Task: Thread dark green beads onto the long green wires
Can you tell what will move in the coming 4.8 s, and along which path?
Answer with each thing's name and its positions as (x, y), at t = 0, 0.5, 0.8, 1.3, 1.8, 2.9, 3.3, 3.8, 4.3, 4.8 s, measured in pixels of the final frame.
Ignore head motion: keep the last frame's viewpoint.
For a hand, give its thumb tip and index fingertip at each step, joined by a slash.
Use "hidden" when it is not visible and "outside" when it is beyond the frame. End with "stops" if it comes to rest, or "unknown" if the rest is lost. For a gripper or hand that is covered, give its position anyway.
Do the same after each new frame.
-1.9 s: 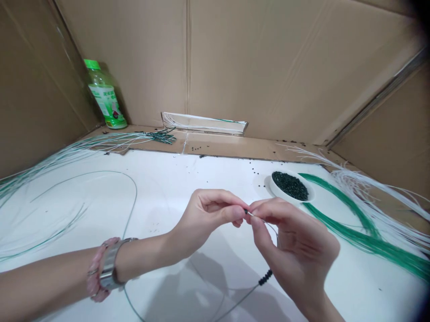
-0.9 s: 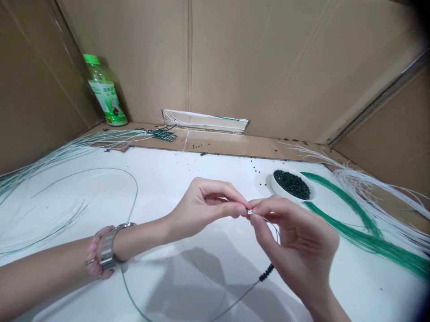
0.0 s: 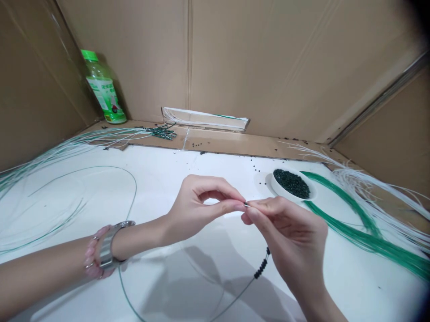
long green and white wire strand with beads: (260, 269) (260, 259) (259, 264) (258, 267) (258, 268) (252, 262) (248, 243) (271, 239) (285, 229) (290, 234)
left hand: (244, 207)/(247, 207) (245, 199)/(243, 202) (245, 199)/(245, 204) (246, 200)/(245, 205) (246, 201)/(245, 204) (231, 195)/(230, 201) (231, 180)/(230, 186) (260, 161)/(255, 165) (281, 154)/(268, 171) (292, 173)/(284, 175)
right hand: (247, 211)/(248, 217) (257, 206)/(258, 208) (260, 204)/(260, 210) (256, 206)/(254, 213) (255, 207)/(252, 214) (245, 203)/(245, 207) (254, 189)/(246, 183) (279, 180)/(277, 186) (296, 178)/(294, 181) (295, 181)/(291, 187)

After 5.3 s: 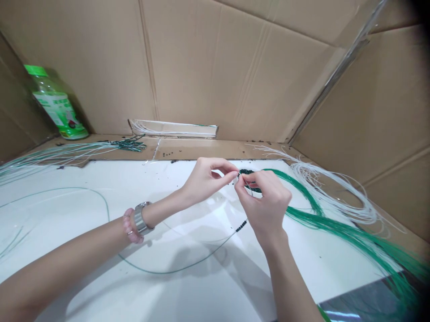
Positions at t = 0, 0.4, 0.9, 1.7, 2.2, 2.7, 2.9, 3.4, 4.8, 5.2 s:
left hand: (238, 175)/(238, 177) (233, 176)/(232, 181) (231, 178)/(233, 177) (239, 172)/(234, 178) (241, 175)/(235, 178) (233, 180)/(236, 183) (232, 180)/(233, 185) (217, 167)/(215, 167) unknown
right hand: (245, 178)/(244, 189) (238, 181)/(235, 184) (237, 182)/(236, 184) (239, 178)/(237, 180) (235, 178)/(235, 182) (234, 179)/(234, 185) (235, 179)/(234, 186) (241, 173)/(241, 178) unknown

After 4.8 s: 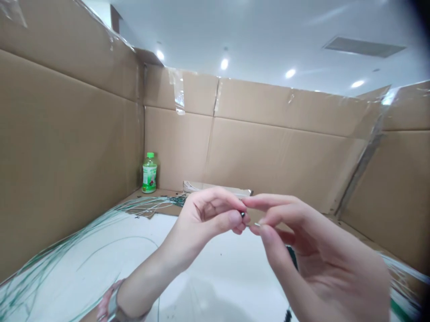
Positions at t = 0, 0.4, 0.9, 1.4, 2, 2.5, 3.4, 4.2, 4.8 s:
long green and white wire strand with beads: (288, 315) (250, 229) (252, 232) (251, 231) (253, 232) (250, 232) (269, 303) stops
dark green bead: (243, 215) (241, 224) (243, 230) (244, 230) (246, 232) (245, 231) (243, 231) (241, 230) (246, 229)
left hand: (246, 216)/(248, 216) (245, 223)/(248, 218) (247, 231)/(251, 226) (247, 235)/(250, 229) (249, 239)/(257, 233) (250, 230)/(253, 228) (234, 230)/(250, 227) (243, 235)/(242, 232) (251, 245)/(248, 233)
right hand: (257, 229)/(258, 239) (253, 229)/(249, 240) (252, 235)/(250, 246) (251, 232)/(248, 246) (249, 241)/(244, 243) (249, 234)/(246, 243) (248, 226)/(247, 244) (244, 223)/(256, 256) (249, 217)/(258, 249)

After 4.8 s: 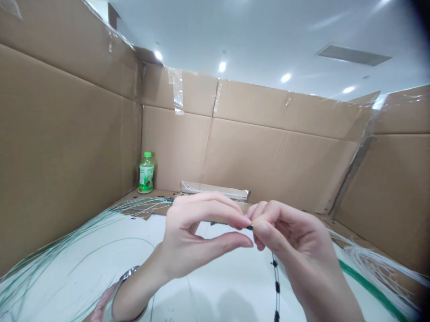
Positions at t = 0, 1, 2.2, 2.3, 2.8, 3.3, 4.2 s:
long green and white wire strand with beads: (277, 302) (272, 295) (272, 311) (271, 311) (270, 315) (272, 307) (290, 292)
dark green bead: (250, 227) (245, 229) (237, 222) (237, 221) (241, 221) hidden hidden
left hand: (254, 243)/(252, 231) (247, 231)/(249, 232) (243, 229)/(243, 226) (242, 229)/(244, 225) (239, 225)/(245, 224) (237, 219)/(241, 225) (279, 198)/(272, 203)
right hand: (253, 215)/(261, 247) (244, 230)/(247, 242) (245, 219)/(241, 234) (246, 222)/(243, 236) (251, 228)/(249, 237) (248, 220)/(247, 235) (278, 202)/(276, 207)

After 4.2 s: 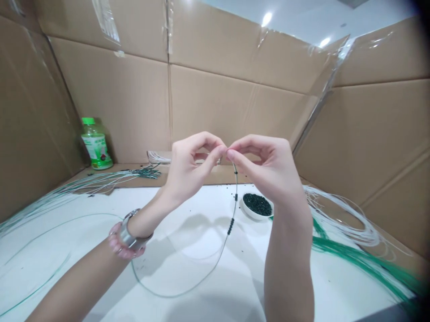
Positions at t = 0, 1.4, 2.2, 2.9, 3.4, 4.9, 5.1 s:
long green and white wire strand with beads: (230, 226) (276, 200) (238, 231) (195, 169) (214, 178) (216, 185) (198, 170)
left hand: (229, 148)/(224, 155) (233, 190)/(232, 185) (194, 163)/(192, 161) (186, 164)/(186, 162) (197, 160)/(197, 154) (197, 171)/(186, 160) (195, 170)/(189, 162)
right hand: (228, 153)/(226, 158) (286, 129)/(284, 138) (214, 160)/(212, 164) (201, 172)/(193, 181) (203, 164)/(196, 165) (203, 174)/(199, 181) (204, 169)/(199, 178)

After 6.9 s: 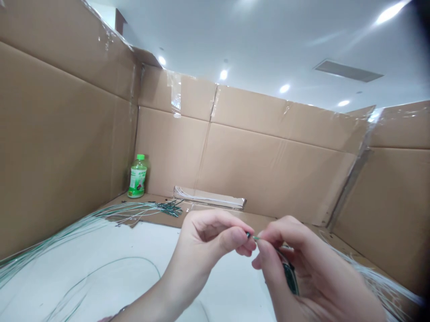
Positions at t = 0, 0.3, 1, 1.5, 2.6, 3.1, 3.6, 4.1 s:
long green and white wire strand with beads: (257, 238) (257, 240) (257, 242) (259, 244) (263, 251) (261, 249) (259, 250) (262, 251)
dark green bead: (249, 235) (253, 238) (253, 242) (255, 244) (255, 251) (255, 248) (255, 250) (257, 252)
left hand: (250, 230)/(254, 237) (256, 236)/(254, 236) (261, 243)/(260, 241) (262, 247)/(263, 246) (260, 246)/(264, 251) (258, 246)/(261, 250) (244, 257)/(270, 256) (253, 257)/(261, 254)
right hand: (258, 241)/(260, 259) (260, 242)/(261, 257) (260, 242)/(263, 260) (263, 242)/(264, 261) (271, 250)/(265, 264) (264, 253)/(260, 262) (262, 251)/(258, 265) (262, 250)/(263, 265)

